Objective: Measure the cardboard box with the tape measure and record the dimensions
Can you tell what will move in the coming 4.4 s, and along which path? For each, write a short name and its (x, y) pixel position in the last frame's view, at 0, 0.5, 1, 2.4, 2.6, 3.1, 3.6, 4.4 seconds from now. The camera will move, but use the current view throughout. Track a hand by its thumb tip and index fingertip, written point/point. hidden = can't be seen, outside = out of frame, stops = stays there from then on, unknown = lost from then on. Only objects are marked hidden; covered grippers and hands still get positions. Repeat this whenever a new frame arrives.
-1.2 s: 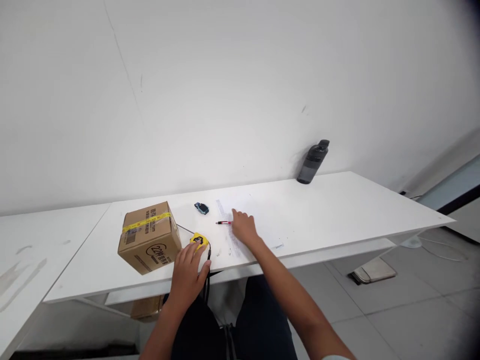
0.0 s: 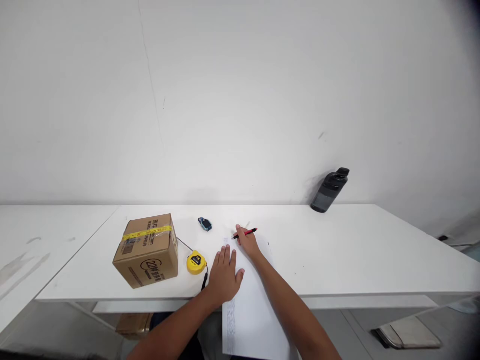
red and black pen: (245, 233) (245, 236) (245, 236) (248, 237) (248, 237) (236, 236) (209, 240) (227, 242)
left hand: (242, 271)/(236, 252) (243, 271)/(237, 251) (243, 271)/(237, 252) (243, 271)/(236, 252) (243, 271)/(236, 252) (243, 271)/(235, 253) (243, 273)/(235, 256) (214, 284)/(222, 270)
right hand: (238, 227)/(236, 239) (235, 230)/(239, 243) (235, 230)/(238, 243) (239, 230)/(238, 240) (239, 230)/(238, 241) (231, 232)/(228, 228) (206, 240)/(203, 228) (213, 272)/(209, 252)

